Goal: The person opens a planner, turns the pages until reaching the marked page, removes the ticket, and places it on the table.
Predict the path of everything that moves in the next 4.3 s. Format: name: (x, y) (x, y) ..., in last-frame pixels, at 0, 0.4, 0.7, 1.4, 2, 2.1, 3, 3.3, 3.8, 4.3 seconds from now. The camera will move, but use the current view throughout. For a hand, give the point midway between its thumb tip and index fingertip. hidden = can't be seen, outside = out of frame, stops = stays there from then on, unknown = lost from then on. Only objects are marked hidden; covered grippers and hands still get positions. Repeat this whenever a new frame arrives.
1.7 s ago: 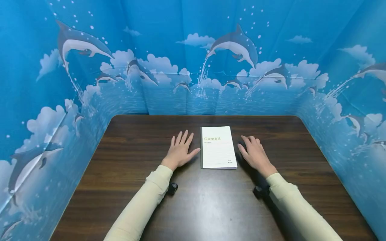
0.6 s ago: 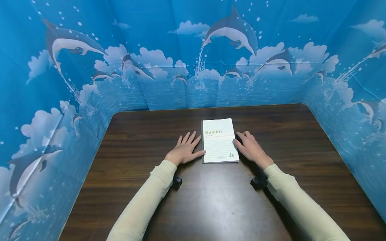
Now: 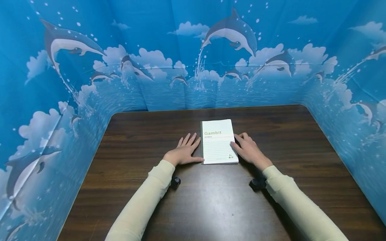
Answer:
white Gambit notebook planner: (219, 142) (219, 142) (219, 141) (219, 140) (217, 140) (216, 140) (215, 141) (210, 140) (201, 140) (201, 141)
left hand: (198, 148) (198, 148) (198, 149) (198, 146) (197, 143) (196, 143) (180, 143) (166, 138) (159, 136) (165, 143)
right hand: (228, 138) (228, 138) (229, 139) (229, 137) (217, 131) (215, 132) (195, 145) (190, 153) (189, 159) (193, 166)

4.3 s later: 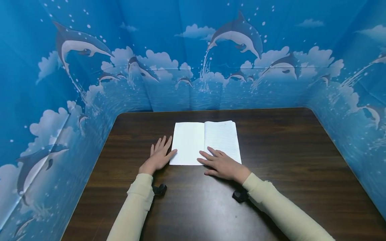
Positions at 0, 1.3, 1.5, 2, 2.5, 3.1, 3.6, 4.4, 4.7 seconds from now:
right hand: (197, 166) (228, 134) (225, 137) (225, 138) (222, 139) (228, 140) (224, 135) (206, 134) (199, 139)

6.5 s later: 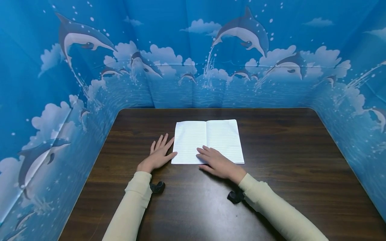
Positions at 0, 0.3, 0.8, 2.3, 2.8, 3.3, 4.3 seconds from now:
right hand: (194, 161) (198, 155) (230, 130) (229, 133) (233, 128) (233, 135) (221, 132)

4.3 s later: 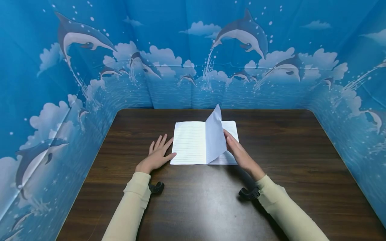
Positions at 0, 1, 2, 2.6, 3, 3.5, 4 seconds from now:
right hand: (220, 132) (202, 145) (195, 159) (212, 142) (228, 134) (227, 136) (226, 139)

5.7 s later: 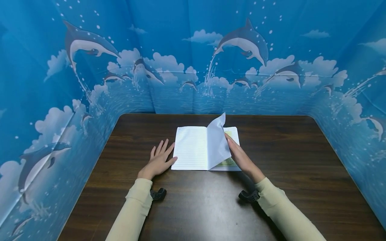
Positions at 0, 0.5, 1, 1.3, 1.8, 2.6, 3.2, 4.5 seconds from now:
pale yellow paper ticket: (227, 149) (227, 149) (227, 149) (227, 149) (227, 149) (227, 149) (226, 147) (234, 144)
right hand: (221, 135) (210, 139) (202, 148) (198, 152) (193, 162) (207, 149) (228, 143) (237, 140)

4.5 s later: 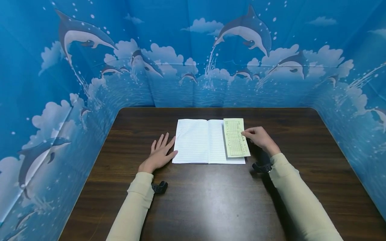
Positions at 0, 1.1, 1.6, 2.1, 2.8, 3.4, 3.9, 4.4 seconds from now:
white Gambit notebook planner: (209, 141) (209, 141) (209, 141) (209, 141) (208, 139) (221, 141) stops
pale yellow paper ticket: (235, 138) (264, 141) stops
right hand: (238, 134) (268, 138) (269, 135) (237, 147) (236, 147) (233, 146) stops

